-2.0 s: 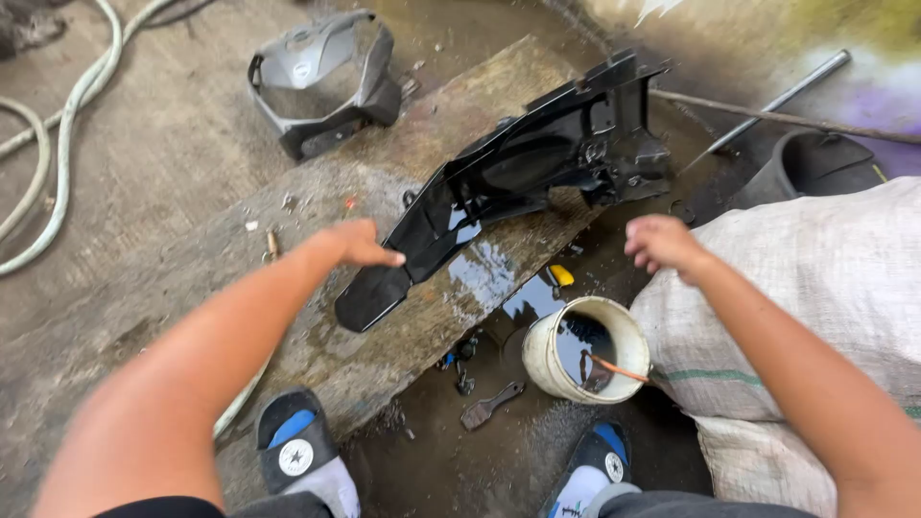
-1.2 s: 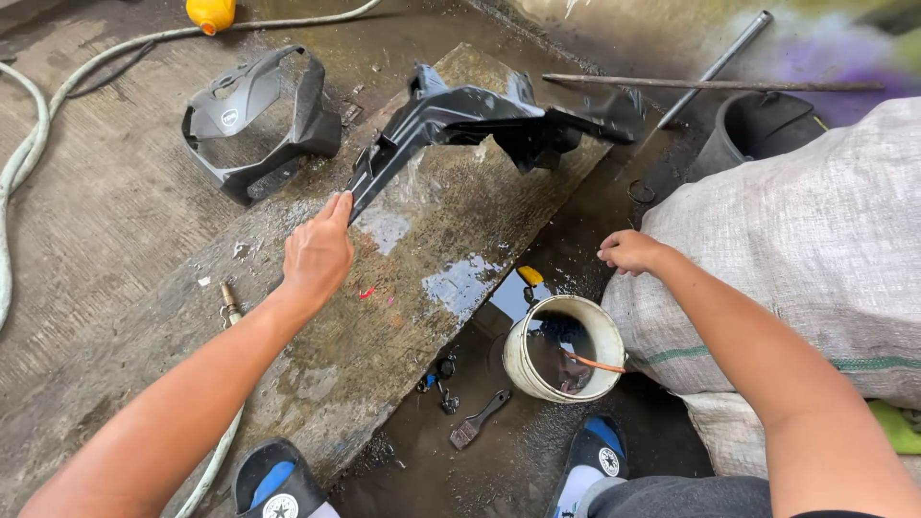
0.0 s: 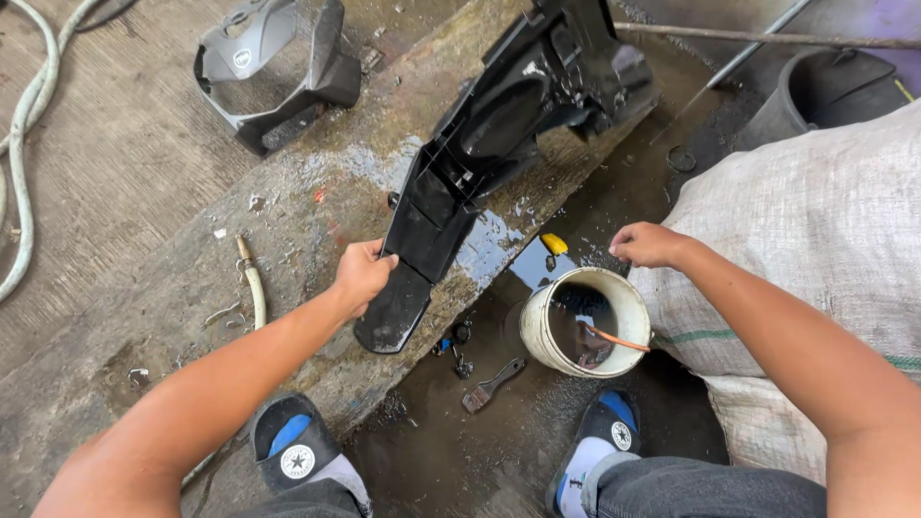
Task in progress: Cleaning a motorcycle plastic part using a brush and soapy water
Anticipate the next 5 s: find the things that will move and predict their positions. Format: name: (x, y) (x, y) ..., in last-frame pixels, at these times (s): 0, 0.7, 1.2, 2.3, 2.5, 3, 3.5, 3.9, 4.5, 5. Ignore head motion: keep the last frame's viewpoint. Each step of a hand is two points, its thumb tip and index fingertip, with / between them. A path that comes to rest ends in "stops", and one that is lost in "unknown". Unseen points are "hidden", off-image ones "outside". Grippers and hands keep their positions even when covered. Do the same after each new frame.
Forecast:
black plastic motorcycle fender: (489, 137) (446, 171) (443, 186) (412, 112) (403, 97) (410, 133) (416, 213) (421, 236) (419, 197) (418, 196)
left hand: (396, 261)/(401, 249) (416, 294)/(407, 286) (418, 311)/(394, 302) (409, 321)/(416, 289) (406, 321)/(408, 279) (411, 324)/(408, 294) (410, 361)/(416, 291) (415, 366)/(416, 287) (411, 351)/(420, 293) (405, 341)/(418, 291)
right hand: (616, 254)/(617, 250) (577, 264)/(570, 255) (563, 264)/(561, 264) (597, 340)/(586, 323) (585, 329)/(576, 314) (586, 348)/(581, 343) (578, 344)/(575, 336) (614, 325)/(607, 304) (670, 340)/(660, 319) (587, 358)/(590, 342)

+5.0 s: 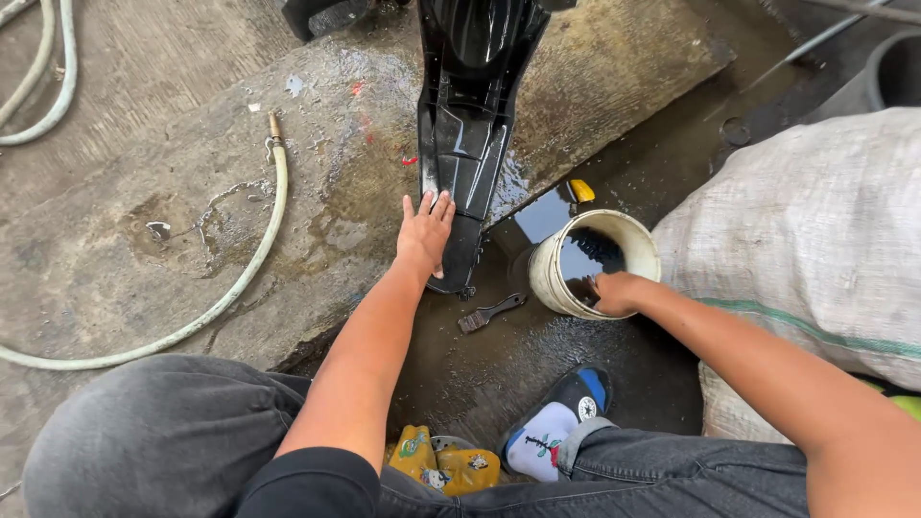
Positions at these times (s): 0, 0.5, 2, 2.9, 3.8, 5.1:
black plastic motorcycle fender: (471, 108) (481, 116) (476, 141) (475, 140) (478, 142) (471, 149)
orange toothbrush: (612, 291) (613, 282) (465, 279) (455, 295) (459, 303) (468, 283)
left hand: (430, 248)/(452, 204) (425, 265)/(452, 223) (432, 284)/(456, 216) (430, 282)/(456, 214) (428, 282)/(459, 220) (442, 284)/(463, 223)
right hand: (597, 307)/(604, 295) (636, 285)/(632, 291) (473, 309)/(469, 294) (466, 326)/(461, 313) (485, 331)/(473, 315) (477, 313)/(473, 305)

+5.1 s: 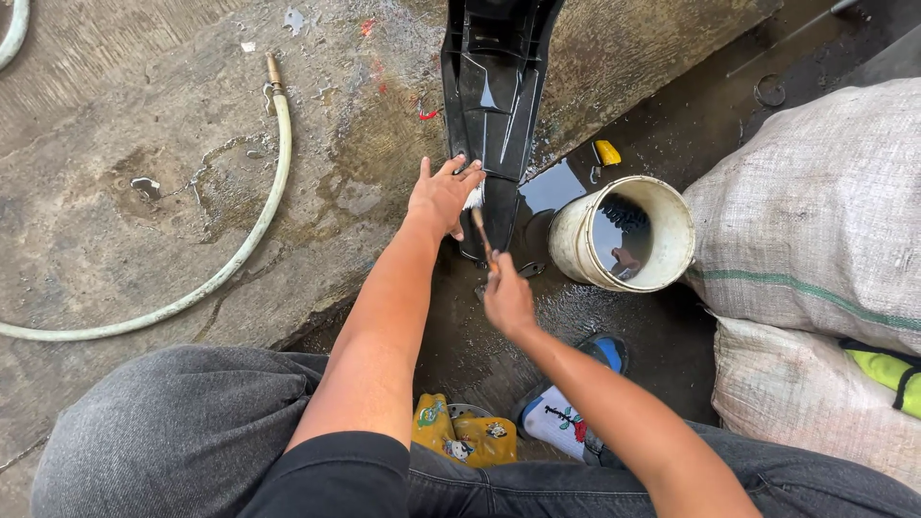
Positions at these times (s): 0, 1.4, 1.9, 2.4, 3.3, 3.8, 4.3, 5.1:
orange toothbrush: (485, 240) (504, 289) (499, 280) (501, 263) (493, 208) (511, 199) (505, 204) (502, 185)
left hand: (455, 241)/(479, 174) (458, 242)/(480, 175) (459, 241)/(480, 176) (458, 242)/(481, 174) (458, 238)/(472, 166) (459, 240)/(466, 169) (457, 238)/(466, 168) (458, 242)/(447, 151)
right hand: (496, 272)/(490, 263) (500, 320)/(501, 308) (499, 313)/(500, 301) (505, 297)/(504, 288) (509, 236)/(498, 226) (534, 230)/(527, 220) (524, 231)/(516, 220) (514, 221)/(513, 200)

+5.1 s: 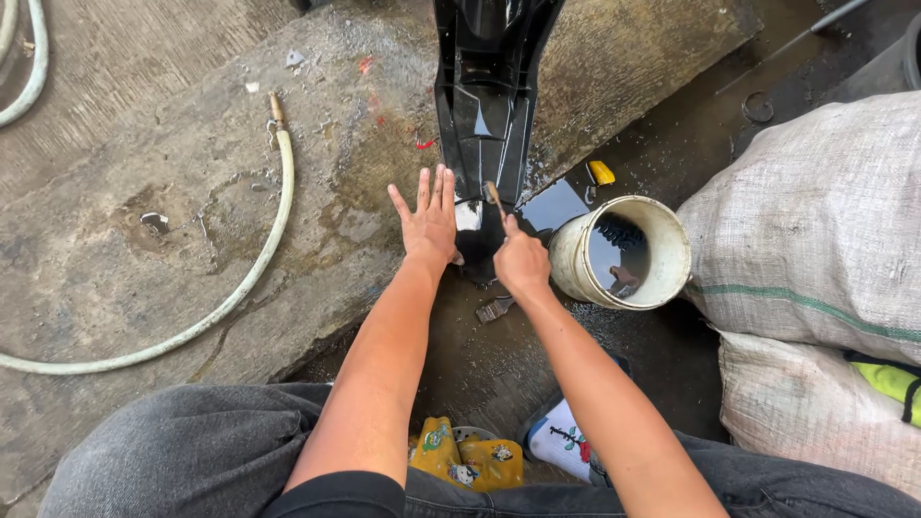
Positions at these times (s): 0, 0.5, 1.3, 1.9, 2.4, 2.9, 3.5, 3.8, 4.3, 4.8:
orange toothbrush: (499, 206) (489, 207) (470, 234) (468, 232) (464, 232) (464, 223) (466, 242) (458, 230) (472, 223) (505, 232)
left hand: (458, 263)/(445, 174) (457, 260)/(446, 181) (459, 262)/(447, 183) (460, 258)/(447, 181) (451, 239)/(449, 179) (442, 235)/(452, 185) (453, 186)/(446, 194) (456, 189)/(442, 194) (449, 185)/(442, 201) (451, 196)/(444, 206)
right hand: (513, 241)/(511, 221) (494, 249)/(500, 222) (479, 270)/(478, 241) (468, 272)/(472, 245) (458, 261)/(460, 244) (448, 240)/(463, 231) (474, 281)/(472, 254) (468, 269)/(468, 240) (483, 264)/(484, 233) (505, 274)/(512, 244)

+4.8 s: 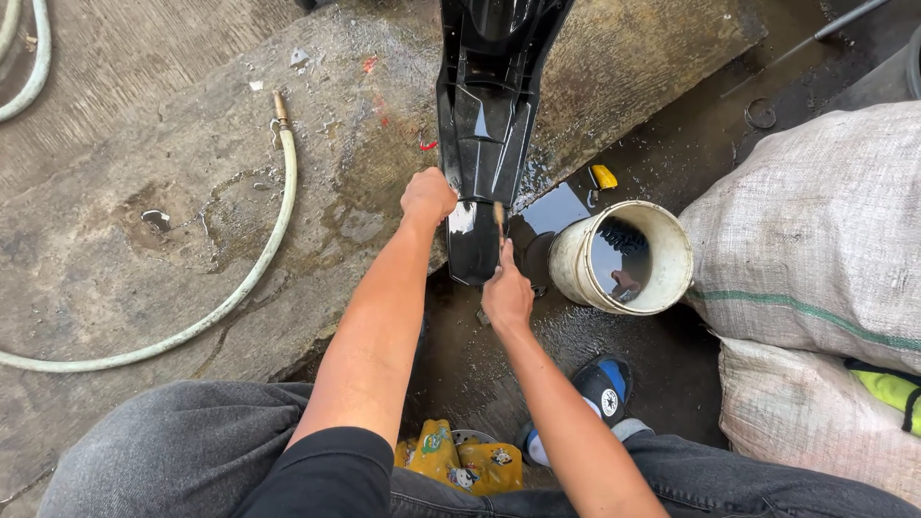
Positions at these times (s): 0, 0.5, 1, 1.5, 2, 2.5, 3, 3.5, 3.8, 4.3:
black plastic motorcycle fender: (488, 101) (489, 103) (489, 116) (488, 118) (487, 117) (485, 120) (487, 122) (484, 110) (483, 89) (485, 109)
orange toothbrush: (501, 230) (514, 233) (491, 264) (466, 286) (475, 286) (501, 272) (523, 288) (524, 250) (533, 189) (528, 171)
dark flat paintbrush: (535, 291) (535, 291) (535, 291) (535, 291) (535, 291) (535, 291) (535, 291) (535, 291) (535, 291) (497, 301)
right hand: (501, 271)/(508, 242) (521, 277)/(523, 248) (513, 306)/(506, 274) (486, 326)/(482, 297) (496, 322)/(492, 293) (516, 309)/(514, 279) (524, 320)/(525, 313) (535, 277)/(537, 272) (526, 210)/(543, 201) (525, 308)/(521, 292)

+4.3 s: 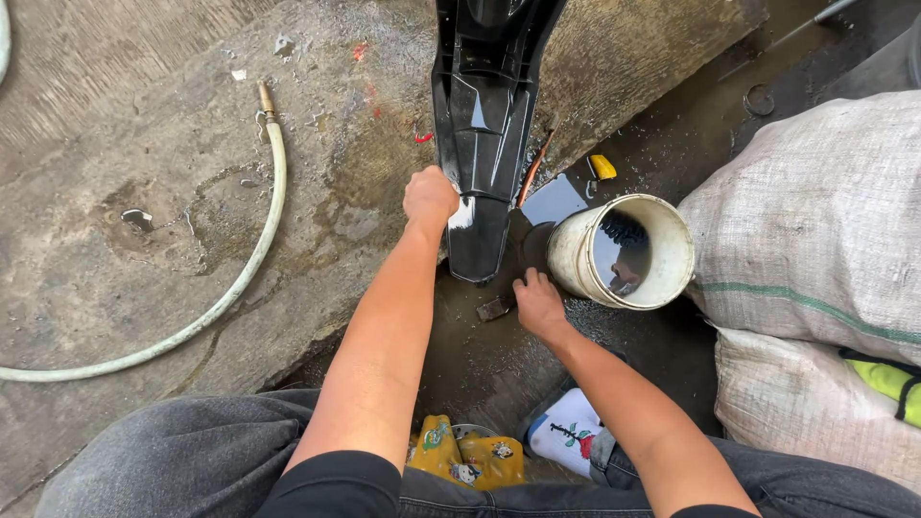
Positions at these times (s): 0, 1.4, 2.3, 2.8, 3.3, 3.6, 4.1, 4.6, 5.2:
black plastic motorcycle fender: (485, 98) (490, 63) (483, 75) (487, 68) (485, 76) (477, 63) (483, 79) (491, 79) (490, 74)
dark flat paintbrush: (504, 302) outside (457, 66) (451, 125) (487, 147) (482, 129) (463, 136) (492, 72) (507, 62)
left hand: (446, 191)/(438, 192) (444, 217)/(449, 171) (447, 227)/(448, 162) (444, 226)/(444, 168) (448, 227)/(448, 171) (454, 222)/(448, 167) (445, 222)/(449, 171) (451, 224)/(437, 153) (452, 221)/(434, 142)
right hand: (525, 301)/(521, 285) (640, 161)/(631, 143) (496, 196)/(485, 194) (462, 239)/(463, 235) (476, 230)/(484, 236) (476, 229)/(483, 232) (459, 232)/(467, 238) (495, 178)/(490, 173) (510, 157)/(501, 159)

